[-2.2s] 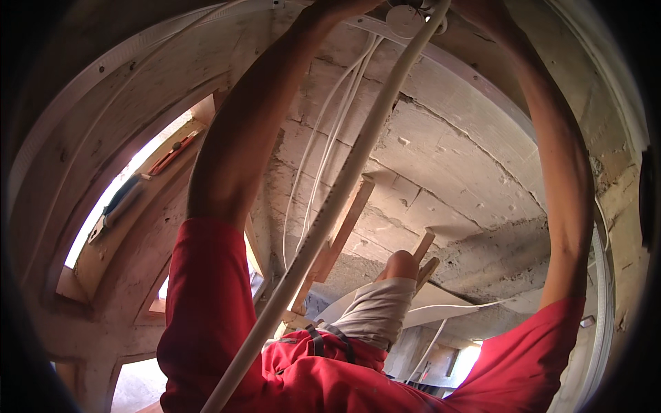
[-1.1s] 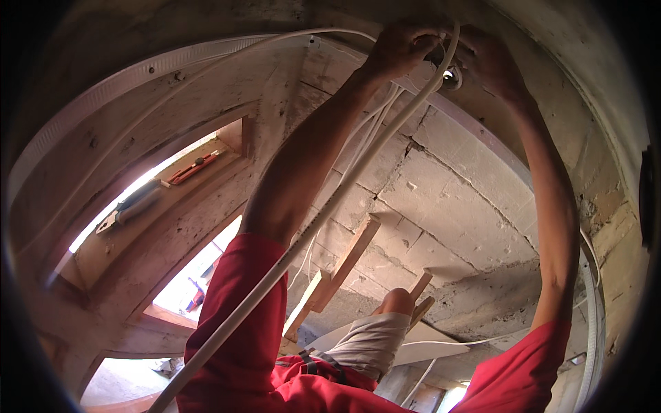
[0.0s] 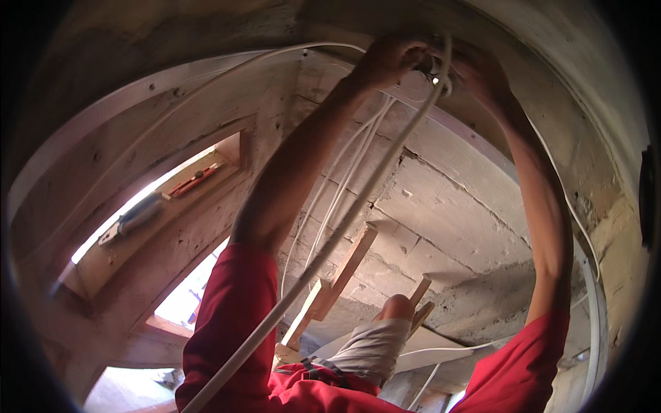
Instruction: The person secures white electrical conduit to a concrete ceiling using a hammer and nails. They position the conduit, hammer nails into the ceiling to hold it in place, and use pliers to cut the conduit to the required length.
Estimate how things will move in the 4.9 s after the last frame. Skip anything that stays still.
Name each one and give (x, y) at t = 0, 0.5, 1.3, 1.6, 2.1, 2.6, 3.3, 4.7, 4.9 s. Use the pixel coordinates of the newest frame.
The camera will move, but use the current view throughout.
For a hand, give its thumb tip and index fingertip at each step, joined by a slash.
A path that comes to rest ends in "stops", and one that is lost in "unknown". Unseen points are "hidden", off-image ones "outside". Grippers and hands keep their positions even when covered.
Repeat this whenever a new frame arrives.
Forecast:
left hand: (432, 55)/(435, 48) (431, 52)/(429, 48) (431, 54)/(427, 50) (428, 53)/(427, 49) (430, 55)/(426, 50) (429, 58)/(422, 55) (423, 51)/(424, 46) (437, 56)/(435, 52) (433, 53)/(434, 50)
right hand: (447, 63)/(434, 49) (437, 57)/(437, 52) (440, 54)/(440, 46) (435, 59)/(429, 45) (443, 65)/(429, 50) (443, 67)/(425, 49) (442, 62)/(428, 46) (438, 48)/(442, 44) (433, 48)/(436, 52)

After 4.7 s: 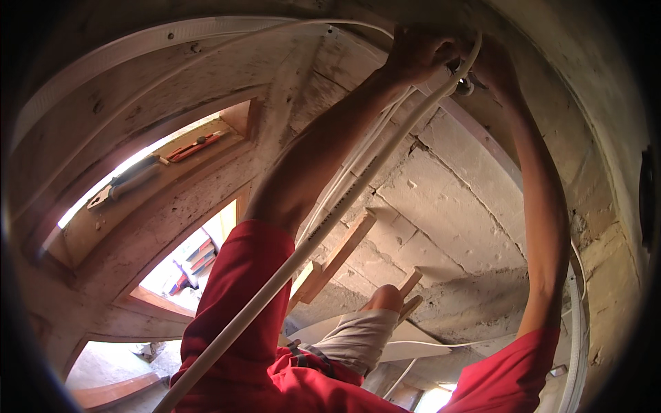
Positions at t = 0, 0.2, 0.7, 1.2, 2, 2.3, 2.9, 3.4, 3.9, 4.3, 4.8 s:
roll of black electrical tape: hidden hidden (475, 69) (480, 68) (489, 66) (491, 69) (495, 74) (499, 79) (333, 121) (147, 216) (94, 228)
left hand: (457, 51)/(456, 47) (454, 47)/(455, 45) (453, 49)/(455, 46) (452, 49)/(456, 44) (460, 50)/(459, 44) (450, 46)/(452, 38) (455, 50)/(454, 50) (447, 44)/(452, 38) (463, 55)/(468, 45) (456, 42)/(457, 33) (454, 52)/(453, 45)
right hand: (457, 44)/(461, 41) (454, 43)/(456, 48) (455, 40)/(458, 53) (460, 50)/(461, 45) (455, 42)/(454, 51) (460, 47)/(457, 40) (461, 54)/(460, 44) (478, 48)/(475, 55) (335, 263)/(324, 256) (150, 234)/(146, 209) (112, 225)/(107, 200)

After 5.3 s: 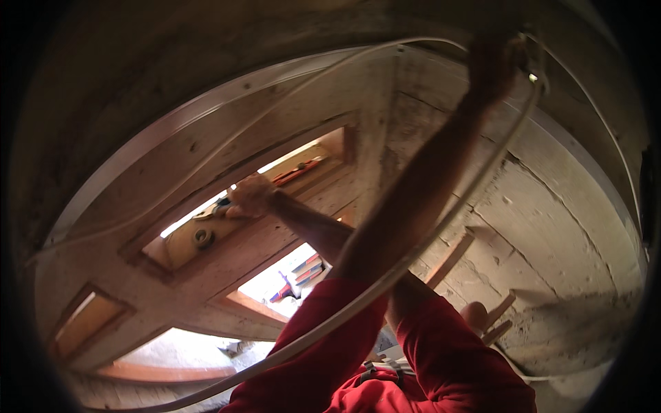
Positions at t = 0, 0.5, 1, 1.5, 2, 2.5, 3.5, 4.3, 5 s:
pliers with blue and grey handles: (221, 208) (429, 268) (597, 98) (575, 66) (580, 66) (578, 67) stops
right hand: (235, 213)/(232, 193) (431, 255)/(422, 261) (609, 122)/(607, 86) (595, 87)/(580, 40) (600, 85)/(581, 37) (601, 85)/(581, 42) (595, 104)/(584, 61) (597, 98)/(576, 56) (606, 96)/(576, 52)

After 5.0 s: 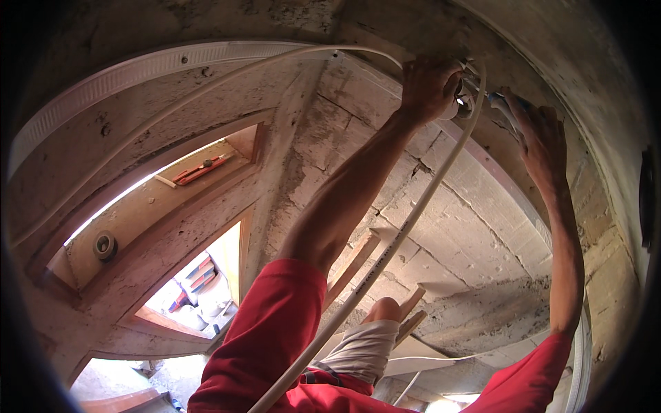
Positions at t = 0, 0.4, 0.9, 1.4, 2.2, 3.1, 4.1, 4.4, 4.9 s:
right hand: (526, 127)/(509, 92) (522, 130)/(510, 95) (526, 129)/(518, 91) (525, 124)/(513, 89) (511, 117)/(508, 98) (517, 125)/(507, 92) (517, 121)/(508, 92) (517, 109)/(500, 117) (512, 133)/(511, 102)

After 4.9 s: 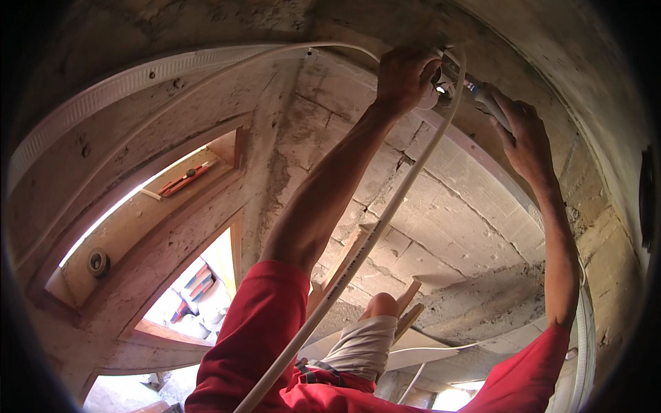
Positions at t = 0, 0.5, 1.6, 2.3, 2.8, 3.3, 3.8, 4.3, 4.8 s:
pliers with blue and grey handles: (485, 98) (481, 93) (481, 99) (482, 97) (479, 95) (479, 96) (481, 111) (429, 233) (273, 232)
right hand: (496, 118)/(492, 86) (497, 114)/(488, 79) (497, 93)/(481, 102) (494, 118)/(491, 88) (491, 115)/(486, 85) (493, 114)/(487, 84) (492, 115)/(484, 103) (437, 258)/(431, 241) (314, 282)/(312, 261)

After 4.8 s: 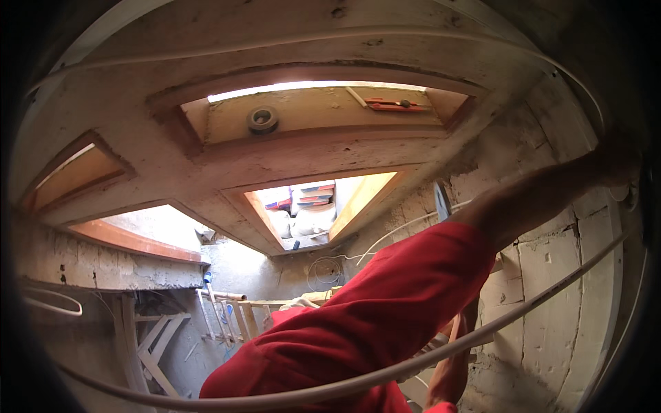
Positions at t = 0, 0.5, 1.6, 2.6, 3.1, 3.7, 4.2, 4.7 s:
pliers with blue and grey handles: (443, 203) (304, 100) (327, 91) stops
roll of black electrical tape: (262, 120) (262, 120) (451, 259) (447, 297) (451, 298) (445, 298) (442, 297) (464, 313)
left hand: (631, 167)/(634, 159) (591, 187)/(597, 171) (437, 269)/(442, 250) (450, 293)/(450, 285) (441, 293)/(441, 288) (436, 293)/(436, 283) (439, 291)/(440, 285) (458, 292)/(455, 291)
right hand: (447, 271)/(455, 251) (326, 113)/(320, 92) (463, 272)/(456, 260) (444, 312)/(451, 305) (445, 311)/(455, 304) (441, 313)/(451, 306) (440, 312)/(446, 304) (457, 317)/(461, 303)

